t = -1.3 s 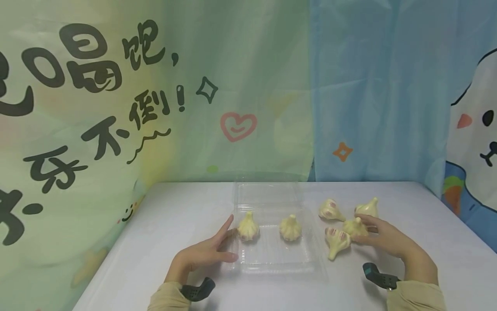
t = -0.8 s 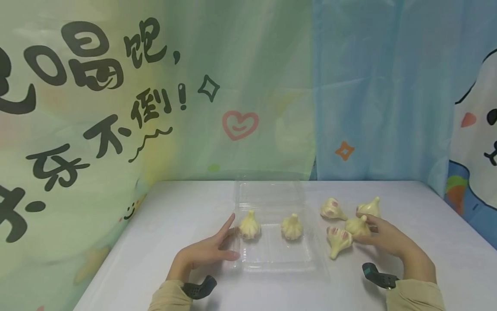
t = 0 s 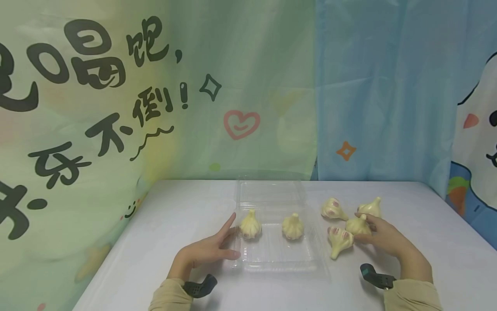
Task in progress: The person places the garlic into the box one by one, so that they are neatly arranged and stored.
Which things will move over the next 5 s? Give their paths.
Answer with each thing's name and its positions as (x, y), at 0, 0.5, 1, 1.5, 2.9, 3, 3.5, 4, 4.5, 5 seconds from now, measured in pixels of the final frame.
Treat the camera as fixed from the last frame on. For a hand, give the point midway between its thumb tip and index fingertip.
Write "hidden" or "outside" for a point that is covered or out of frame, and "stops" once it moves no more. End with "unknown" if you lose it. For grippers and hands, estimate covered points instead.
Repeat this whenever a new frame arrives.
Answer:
pale garlic bulb: (357, 226) (358, 226) (357, 226) (356, 225) (346, 216) (345, 215) (340, 213) (338, 213) stops
right hand: (357, 223) (357, 221) (357, 220) (356, 219) (346, 211) (345, 210) (341, 209) (338, 209) stops

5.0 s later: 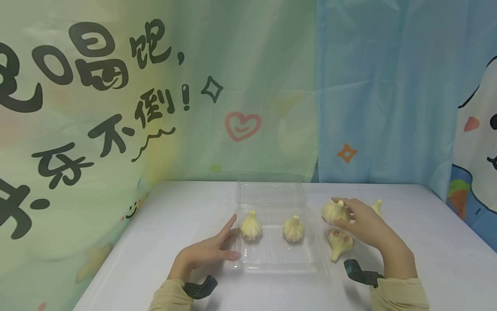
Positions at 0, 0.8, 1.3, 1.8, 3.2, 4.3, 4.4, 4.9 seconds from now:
pale garlic bulb: (335, 213) (329, 212) (324, 212) (317, 212) (297, 213) (278, 218) (276, 218) (273, 222)
right hand: (336, 209) (330, 207) (325, 207) (319, 208) (301, 209) (284, 215) stops

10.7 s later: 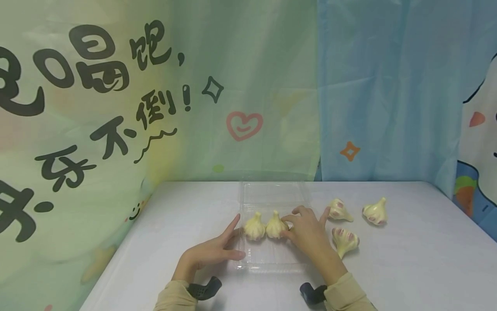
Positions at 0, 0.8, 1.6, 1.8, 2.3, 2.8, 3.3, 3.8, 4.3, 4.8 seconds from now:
right hand: (286, 225) (287, 218) (320, 196) (332, 193) (368, 191) (391, 197) (385, 208) stops

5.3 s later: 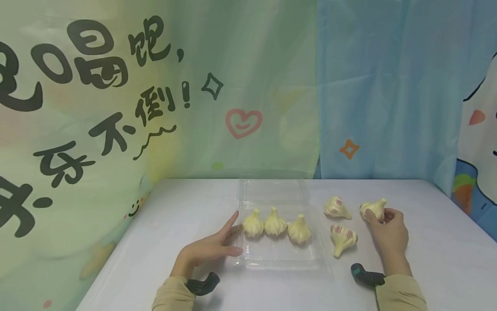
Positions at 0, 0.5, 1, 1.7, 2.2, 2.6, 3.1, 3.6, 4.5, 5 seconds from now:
pale garlic bulb: (373, 211) (373, 211) (373, 210) (373, 211) (373, 211) (373, 211) (373, 210) (373, 205) (370, 194) (365, 188)
right hand: (381, 209) (381, 209) (381, 208) (382, 208) (382, 207) (381, 208) (381, 207) (381, 202) (377, 191) (372, 184)

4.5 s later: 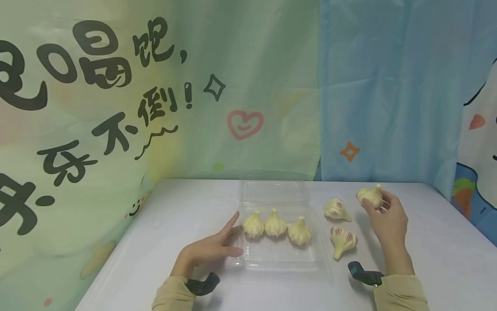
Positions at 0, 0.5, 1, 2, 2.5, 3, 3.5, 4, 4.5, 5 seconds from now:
pale garlic bulb: (370, 197) (366, 191) (360, 188) (352, 183) (346, 182) (342, 183) (339, 183) stops
right hand: (377, 194) (372, 187) (367, 184) (357, 180) (351, 180) (346, 180) (344, 180) stops

